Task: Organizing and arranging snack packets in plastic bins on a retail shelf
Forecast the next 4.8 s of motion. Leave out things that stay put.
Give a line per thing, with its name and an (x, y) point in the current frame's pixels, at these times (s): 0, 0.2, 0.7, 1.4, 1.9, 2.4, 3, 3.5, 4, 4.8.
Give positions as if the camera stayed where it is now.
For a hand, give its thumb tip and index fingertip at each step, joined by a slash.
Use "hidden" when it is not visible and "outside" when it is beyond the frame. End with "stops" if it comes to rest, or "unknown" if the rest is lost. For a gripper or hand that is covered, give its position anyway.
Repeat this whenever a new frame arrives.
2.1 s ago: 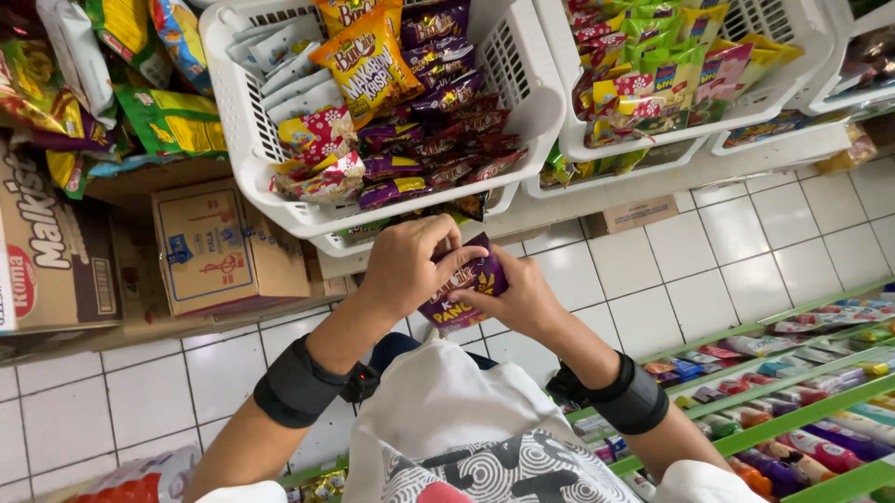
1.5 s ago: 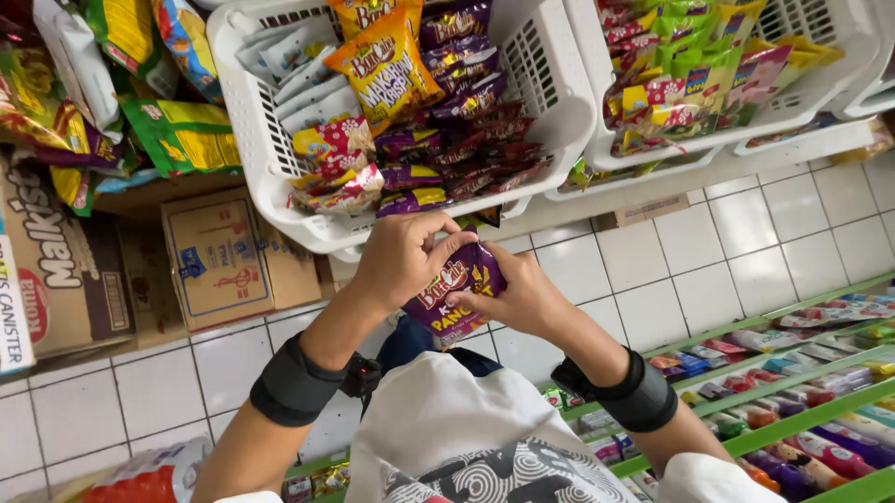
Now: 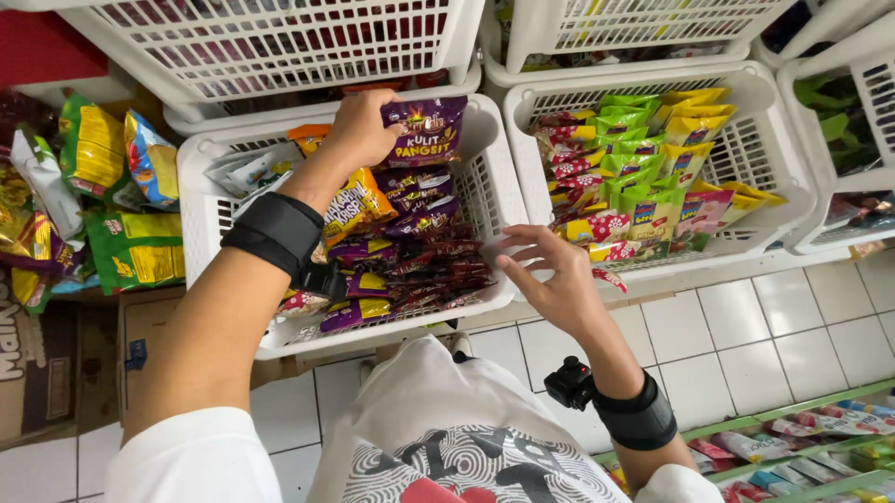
purple Kulit Pangsit snack bag: (424, 133) (424, 132) (419, 126) (420, 129) (416, 127) (418, 128) (420, 134) (420, 137) (393, 136) (405, 149)
left hand: (405, 127)/(397, 101) (399, 129)/(393, 101) (376, 116)/(388, 103) (382, 112)/(380, 118) (415, 124)/(394, 126) (411, 145)/(384, 123) (420, 158)/(378, 126) (415, 169)/(367, 129) (414, 168)/(371, 131) (394, 192)/(376, 155)
right hand: (502, 259)/(507, 230) (511, 264)/(517, 236) (498, 261)/(505, 235) (427, 177)/(440, 133) (424, 128)/(452, 118) (430, 131)/(444, 129) (437, 120)/(451, 124) (415, 129)/(451, 135) (380, 136)/(435, 139) (410, 163)/(426, 143)

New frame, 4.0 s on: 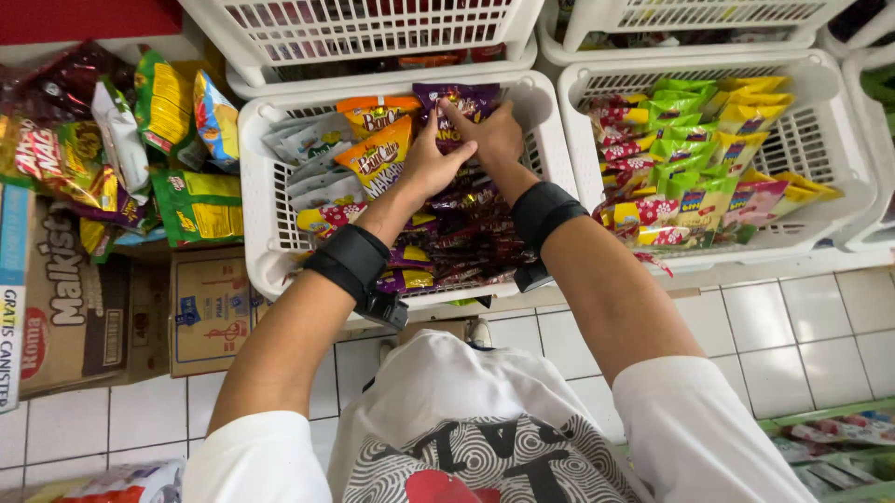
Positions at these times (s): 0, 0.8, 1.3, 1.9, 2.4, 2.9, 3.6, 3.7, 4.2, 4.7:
orange Makaroni Krispi snack bag: (380, 161) (380, 161) (380, 161) (380, 161) (380, 161) (380, 161) (393, 197) (397, 202) (633, 196) (702, 148)
left hand: (474, 146)/(433, 107) (461, 165)/(446, 127) (436, 298)/(435, 276) (423, 324)/(418, 312) (414, 329)/(405, 311) (374, 318)/(356, 295) (337, 292)/(332, 264) (337, 286)/(331, 259) (422, 276)/(416, 231) (466, 146)/(455, 103)
right hand: (445, 112)/(494, 121) (478, 138)/(495, 120) (544, 299)/(552, 299) (573, 317)/(569, 317) (556, 312)/(560, 305) (488, 284)/(493, 271) (396, 214)/(423, 181) (401, 222)/(425, 193) (628, 213)/(664, 185) (667, 211)/(756, 178)

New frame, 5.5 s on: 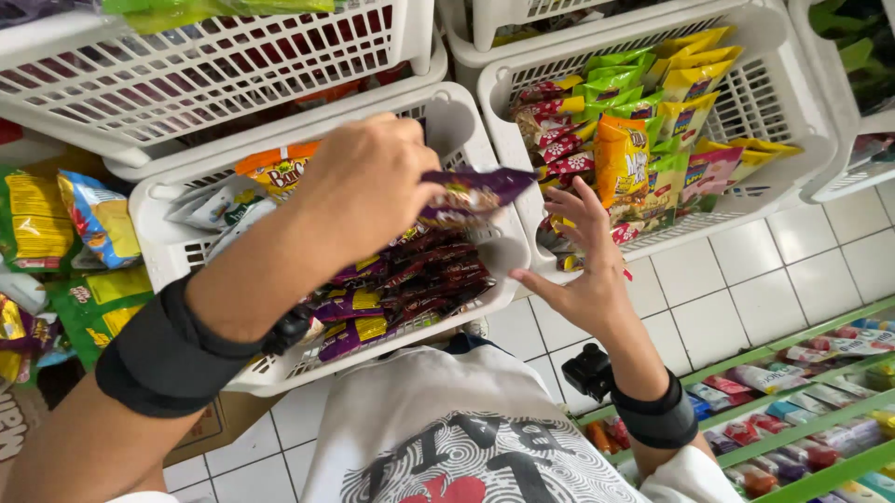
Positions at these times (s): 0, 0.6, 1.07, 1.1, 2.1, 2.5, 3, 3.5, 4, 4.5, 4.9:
purple Kulit Pangsit snack bag: (468, 196) (609, 143) (597, 167) stops
orange Makaroni Krispi snack bag: (281, 170) (281, 170) (310, 170) (308, 166) (720, 174) (663, 191) stops
bunch of white and green snack packets: (224, 214) (224, 214) (224, 214) (224, 214) (224, 214) (224, 214) (224, 214) (224, 214) (206, 214) (265, 221) (267, 218)
left hand: (437, 191)/(423, 176) (331, 169)/(307, 126) (265, 168)/(261, 167) (269, 163)/(262, 160) (563, 278)/(565, 237) (482, 311)/(464, 280) (356, 315)/(329, 286) (280, 343)/(248, 301) (203, 255)/(195, 250) (182, 208)/(184, 203) (189, 208)/(193, 202)
right hand: (513, 266)/(569, 184) (611, 158)/(709, 95) (567, 206)/(652, 145) (568, 206)/(653, 147) (711, 187)/(759, 160) (689, 181)/(728, 150) (676, 177)/(678, 163) (588, 195)/(614, 163) (238, 262)/(230, 232) (236, 213)/(212, 188) (254, 238)/(260, 229)

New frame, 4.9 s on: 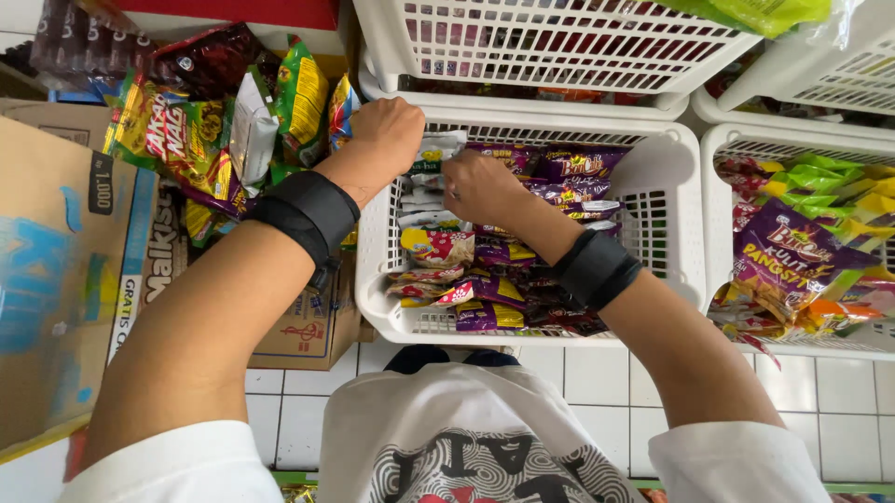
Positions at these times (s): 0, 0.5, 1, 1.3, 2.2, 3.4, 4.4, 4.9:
bunch of white and green snack packets: (431, 175) (439, 176) (440, 182) (438, 191) (431, 169) (431, 175) (428, 176) (436, 177)
left hand: (398, 140)/(403, 136) (416, 144)/(418, 142) (431, 138)/(430, 139) (436, 142)/(436, 143) (423, 159)/(418, 143) (439, 142)/(439, 133) (431, 129)/(436, 125) (450, 127)/(452, 126)
right hand: (447, 192)/(455, 186) (444, 224)/(431, 208) (447, 232)/(432, 208) (443, 236)/(432, 212) (445, 177)/(442, 167) (547, 154)/(545, 146) (522, 153)/(523, 148) (513, 160)/(509, 147)

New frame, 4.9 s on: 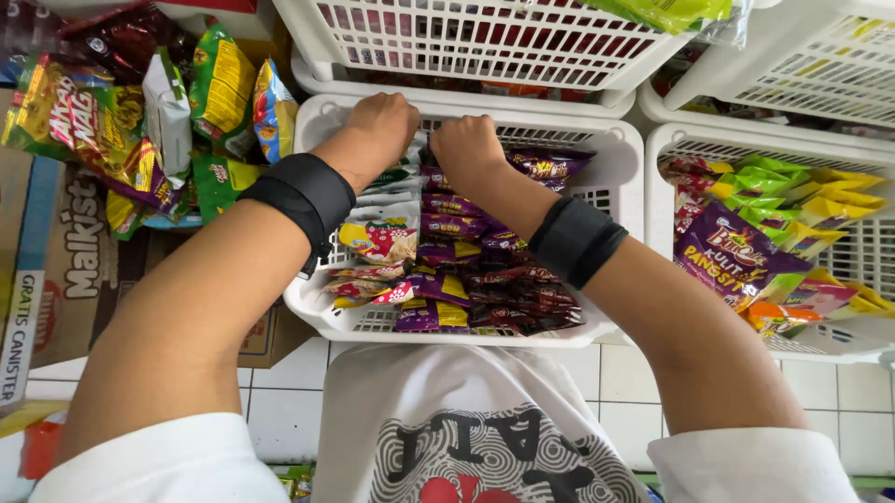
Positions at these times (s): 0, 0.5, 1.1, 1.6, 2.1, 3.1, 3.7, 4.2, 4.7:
bunch of white and green snack packets: (392, 179) (372, 178) (375, 185) (365, 187) (359, 178) (373, 182) (382, 180) (355, 178) (351, 180)
left hand: (396, 130)/(398, 129) (347, 119)/(346, 105) (277, 262)/(261, 226) (280, 277)/(265, 242) (281, 278)/(265, 260) (275, 296)/(255, 266) (278, 302)/(260, 266) (284, 305)/(270, 271) (290, 307)/(277, 272)
right hand: (459, 164)/(455, 151) (382, 181)/(384, 168) (399, 172)/(398, 168) (373, 184)/(392, 172) (360, 192)/(375, 176) (385, 188)/(382, 170) (404, 186)/(398, 178) (357, 197)/(373, 182) (352, 215)/(370, 210)

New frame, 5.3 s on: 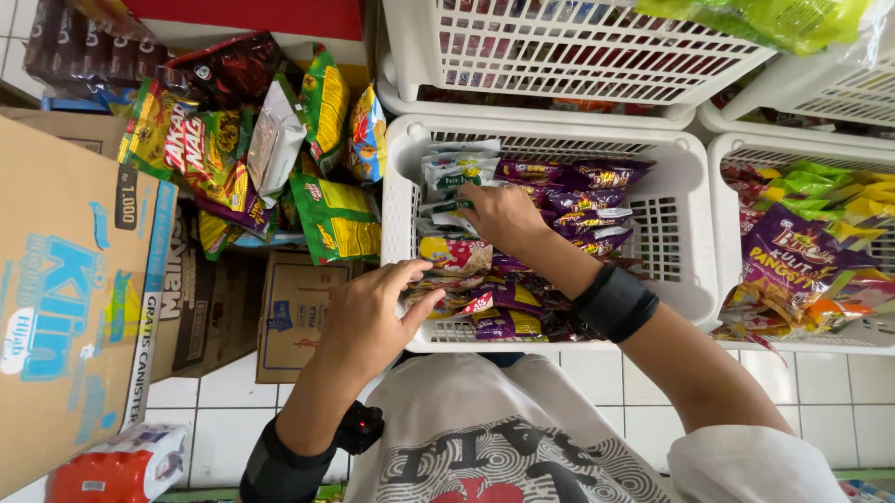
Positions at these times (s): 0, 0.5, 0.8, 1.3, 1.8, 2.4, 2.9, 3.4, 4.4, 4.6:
right hand: (459, 213)/(462, 192) (460, 211)/(463, 205) (475, 196)/(466, 197) (483, 205)/(485, 205) (464, 219)/(483, 206) (472, 220)/(471, 207) (475, 219)/(481, 217) (452, 224)/(470, 199) (481, 226)/(488, 225) (478, 216)/(479, 206)

